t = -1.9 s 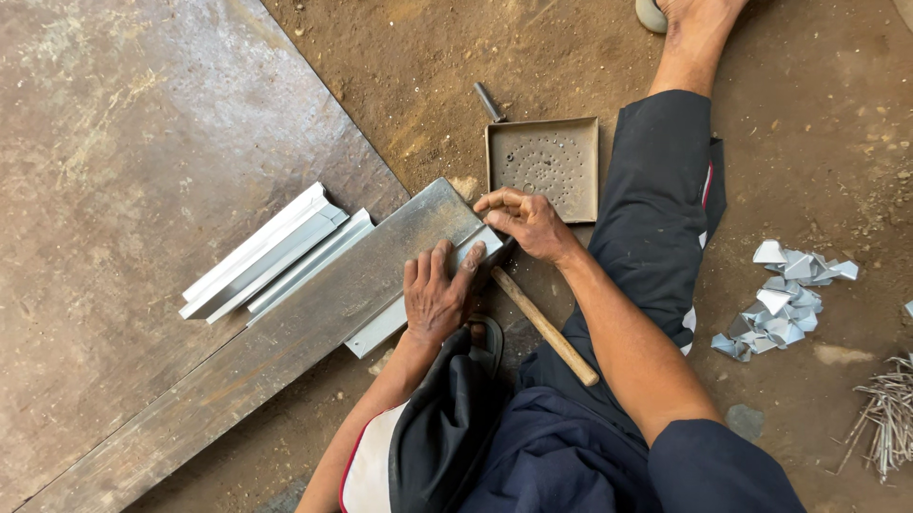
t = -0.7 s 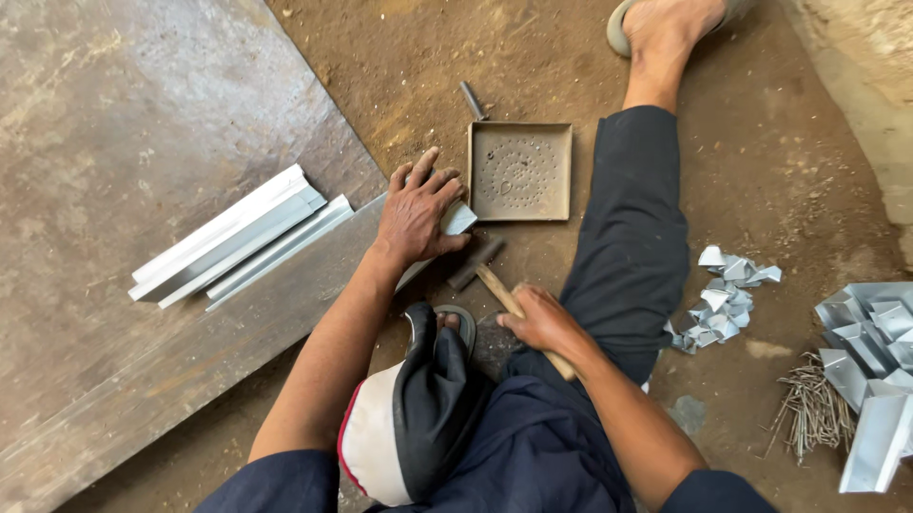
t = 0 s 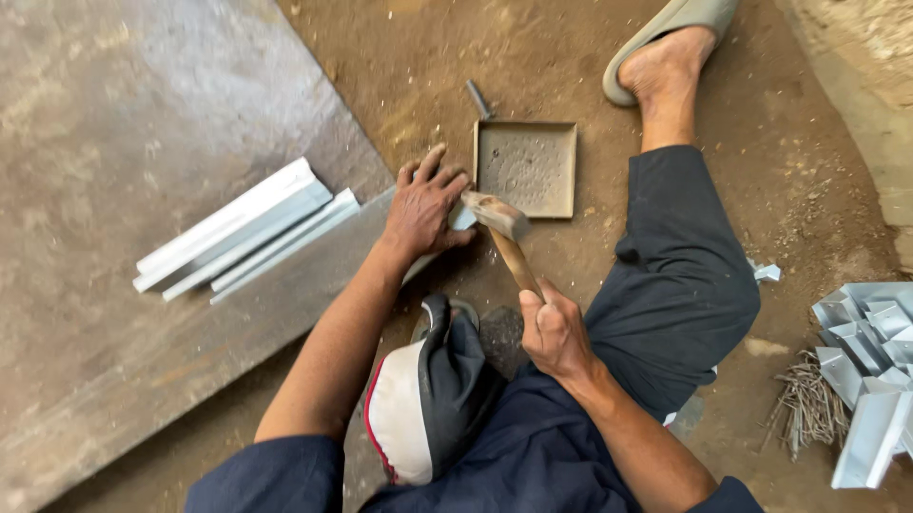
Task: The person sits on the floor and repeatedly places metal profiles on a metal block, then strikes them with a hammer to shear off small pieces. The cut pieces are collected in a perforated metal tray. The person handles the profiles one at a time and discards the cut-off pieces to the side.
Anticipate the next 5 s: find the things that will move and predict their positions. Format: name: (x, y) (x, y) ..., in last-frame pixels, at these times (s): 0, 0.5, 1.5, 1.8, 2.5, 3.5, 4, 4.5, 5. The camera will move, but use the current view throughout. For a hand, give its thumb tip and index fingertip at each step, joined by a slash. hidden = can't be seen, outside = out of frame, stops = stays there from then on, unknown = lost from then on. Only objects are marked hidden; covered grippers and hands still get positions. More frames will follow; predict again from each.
wooden-handled hammer: (514, 259) (527, 240) (599, 260) (544, 294) (459, 240) (491, 306) stops
folded sheet-metal profile: (431, 249) (434, 245) (454, 233) (381, 289) (343, 263) outside outside outside outside
folded sheet-metal profile: (228, 221) (228, 221) (228, 221) (228, 221) (228, 221) hidden hidden (238, 208) (199, 225)
left hand: (466, 238)/(467, 186) (467, 238)/(465, 186) (468, 233)/(459, 192) (434, 241)/(449, 207) (396, 245)/(386, 206) unknown
right hand: (524, 288)/(524, 289) (546, 295)/(530, 313) (588, 297)/(585, 326) (534, 315)/(547, 340) (475, 274)/(489, 294) (689, 330)/(690, 311) outside (566, 257)/(576, 247) (573, 241)/(577, 250)

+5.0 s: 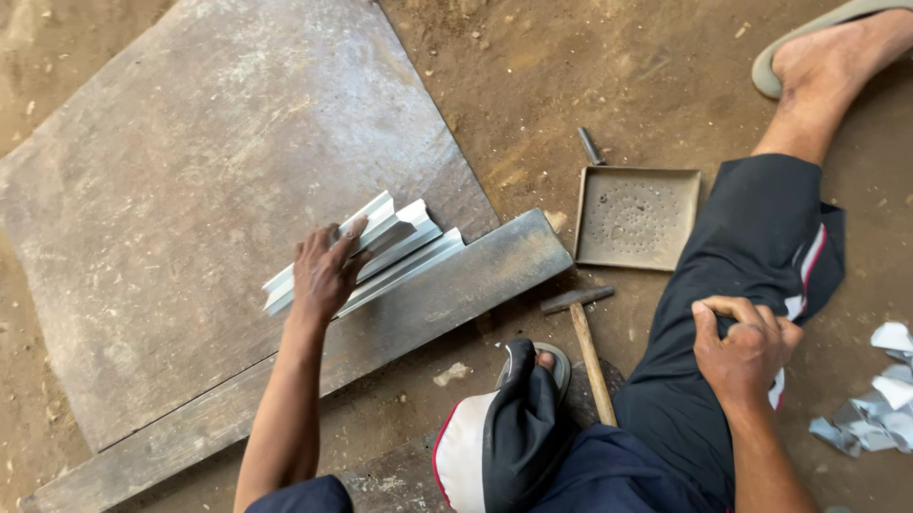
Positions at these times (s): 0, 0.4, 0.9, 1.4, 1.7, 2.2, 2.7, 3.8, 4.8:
folded sheet-metal profile: (340, 256) (427, 287) (420, 294) (435, 310) (422, 306) stops
small folded metal piece: hidden hidden (779, 481) (790, 485) (738, 413) (603, 318) (579, 310) (607, 318) (625, 308)
left hand: (372, 253)/(365, 217) (460, 314)/(448, 280) (447, 318)/(434, 285) (470, 325)/(455, 298) (569, 330)/(582, 319) (594, 333)/(587, 327) (590, 314)/(586, 292) (582, 297)/(581, 283) (480, 305)/(457, 271)
right hand: (700, 304)/(705, 315) (839, 370)/(849, 367) (779, 470)/(794, 507) (762, 470)/(776, 480) (778, 414)/(723, 395) (600, 344)/(623, 305) (589, 329)/(601, 308) (600, 331)/(615, 310) (617, 321)/(625, 293)

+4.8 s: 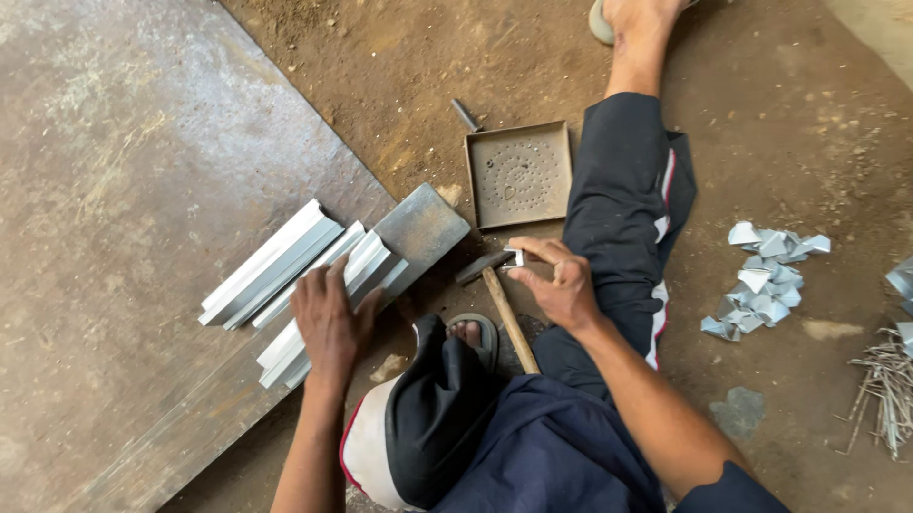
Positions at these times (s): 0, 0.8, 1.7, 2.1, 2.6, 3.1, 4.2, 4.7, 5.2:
wooden-handled hammer: (506, 313) (506, 313) (544, 286) (525, 227) (535, 299) (524, 315) (524, 315) (524, 315) (500, 249)
folded sheet-metal profile: (331, 306) (382, 274) (382, 264) (382, 266) (378, 263) (378, 262) (389, 240) stops
small folded metal piece: (515, 258) (451, 215) hidden hidden hidden hidden hidden hidden hidden
left hand: (385, 290)/(352, 261) (420, 255)/(403, 231) (452, 212)/(439, 181) (443, 215)/(431, 187) (446, 222)/(449, 191) (456, 213)/(447, 195) (429, 166)/(445, 185) (433, 174)/(445, 179) (432, 170)/(452, 188)
right hand: (514, 274)/(514, 245) (455, 230)/(440, 205) (523, 285)/(523, 278) (508, 232)/(510, 233) (514, 309)/(515, 307) (535, 146)/(538, 147) (456, 212)/(452, 208) (487, 252)/(499, 249) (507, 277)/(517, 292)

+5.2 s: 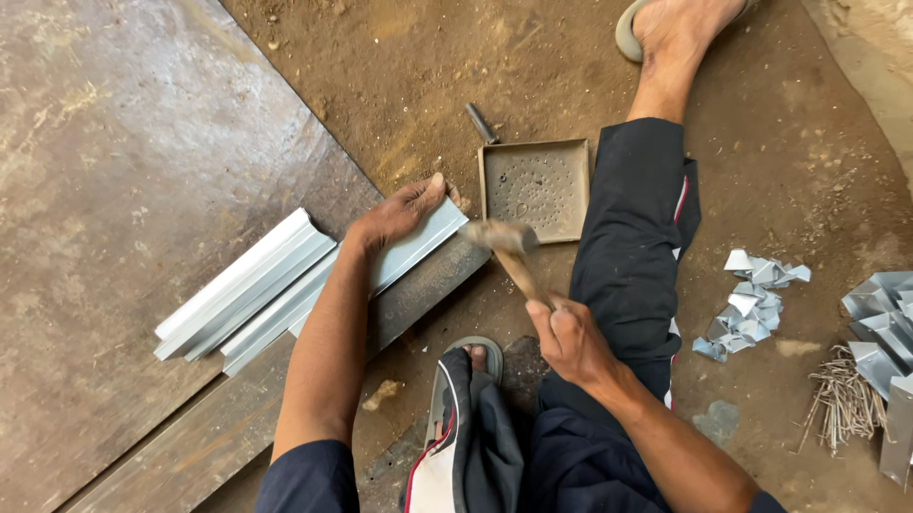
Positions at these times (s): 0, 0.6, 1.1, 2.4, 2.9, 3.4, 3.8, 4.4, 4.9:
wooden-handled hammer: (525, 279) (500, 254) (736, 401) (581, 306) (573, 290) (544, 328) (545, 347) stops
folded sheet-metal profile: (392, 261) (390, 260) (389, 260) (404, 333) (410, 312) stops
left hand: (445, 183)/(459, 201) (448, 176)/(462, 194) (439, 169)/(455, 189) (456, 290)/(486, 253) (460, 281)/(482, 253) (462, 281)/(480, 252) (454, 285)/(480, 253) (464, 286)/(484, 254) (471, 292)/(490, 258)
right hand: (534, 311)/(540, 324) (515, 288)/(526, 305) (602, 339)/(592, 345) (566, 331)/(579, 355) (564, 291)/(577, 322) (527, 338)/(545, 352) (560, 155)/(553, 157) (532, 238)/(526, 231) (509, 241)/(506, 235)

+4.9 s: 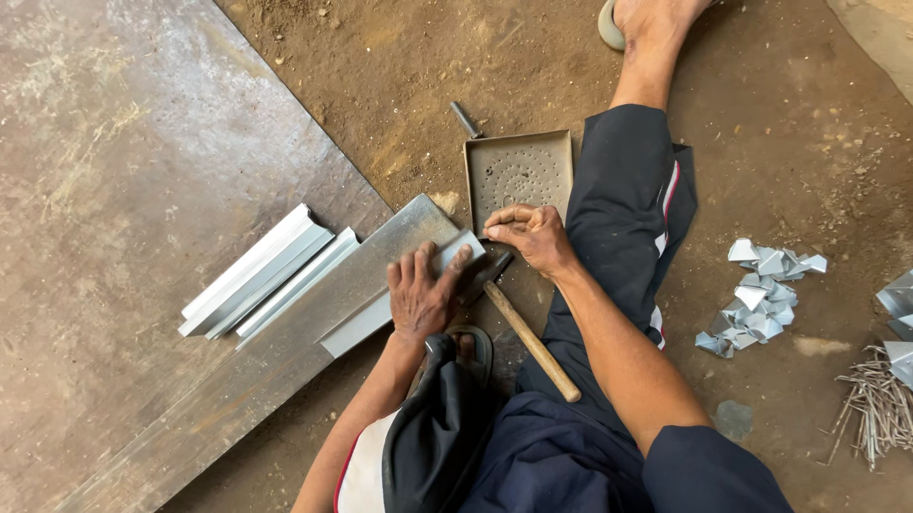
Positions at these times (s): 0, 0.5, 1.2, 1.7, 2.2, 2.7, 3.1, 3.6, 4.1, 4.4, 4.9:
wooden-handled hammer: (525, 333) (525, 333) (525, 333) (525, 333) (524, 285) (519, 302) (514, 276) (643, 275) (564, 303) (541, 315) (544, 326)
folded sheet-metal profile: (392, 299) (397, 312) (386, 298) (412, 281) (415, 280) (417, 286) (423, 278) (425, 278) (415, 280) (400, 295) (348, 268)
left hand: (453, 279)/(466, 246) (456, 298)/(473, 269) (460, 271)/(444, 236) (458, 267)/(457, 217) (462, 264)/(461, 212) (465, 261)/(467, 208) (464, 262)/(460, 203) (464, 258)/(457, 208) (464, 261)/(444, 199) (429, 250)/(427, 237) (315, 301)/(291, 284)
right hand: (490, 230)/(489, 224) (460, 240)/(454, 235) (457, 238)/(460, 210) (462, 242)/(468, 205) (539, 318)/(547, 344) (529, 311)/(529, 299) (539, 320)/(531, 340) (573, 320)/(567, 337) (565, 327)/(578, 362) (527, 326)/(542, 343) (409, 285)/(403, 252)

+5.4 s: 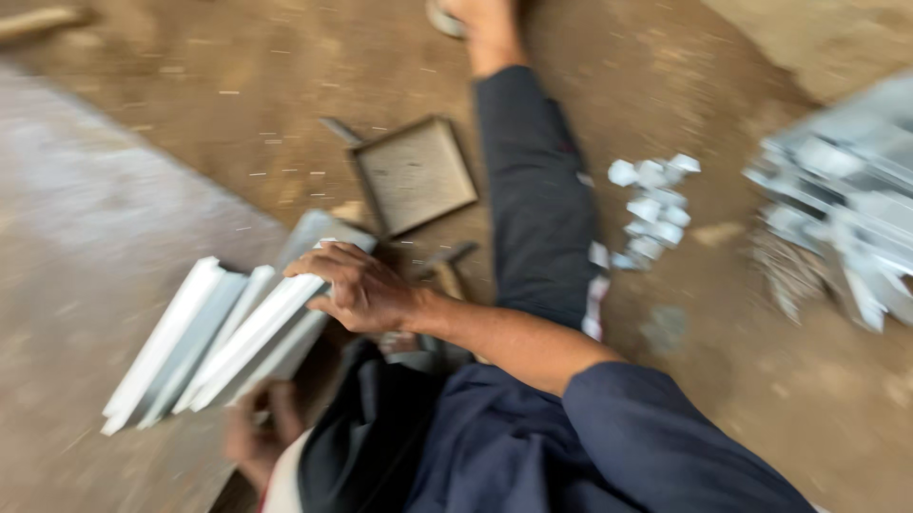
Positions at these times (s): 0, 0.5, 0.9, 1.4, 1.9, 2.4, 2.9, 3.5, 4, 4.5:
folded sheet-metal profile: (271, 335) (285, 312) (289, 320) (279, 325) (279, 325) (279, 325) (279, 325) (278, 326) (302, 311) (303, 307)
small folded metal piece: hidden (669, 238) (671, 226) (400, 311) (394, 296) (397, 288) (399, 282) (401, 253) (360, 232) hidden
left hand: (280, 388)/(271, 386) (306, 321)/(276, 317) (269, 355)/(247, 350) (392, 301)/(398, 308) (368, 293)/(372, 277) (392, 299)/(379, 257) (384, 286)/(390, 284) (346, 301)/(315, 287) (340, 275)/(314, 256) (338, 271)/(308, 243)
right hand: (323, 304)/(305, 276) (658, 229)/(662, 227) (654, 207)/(657, 205) (404, 289)/(401, 290) (391, 311)/(383, 287) (385, 318)/(377, 301) (398, 289)/(388, 268) (400, 270)/(391, 241) (366, 249)/(340, 227) (375, 275)/(361, 240)

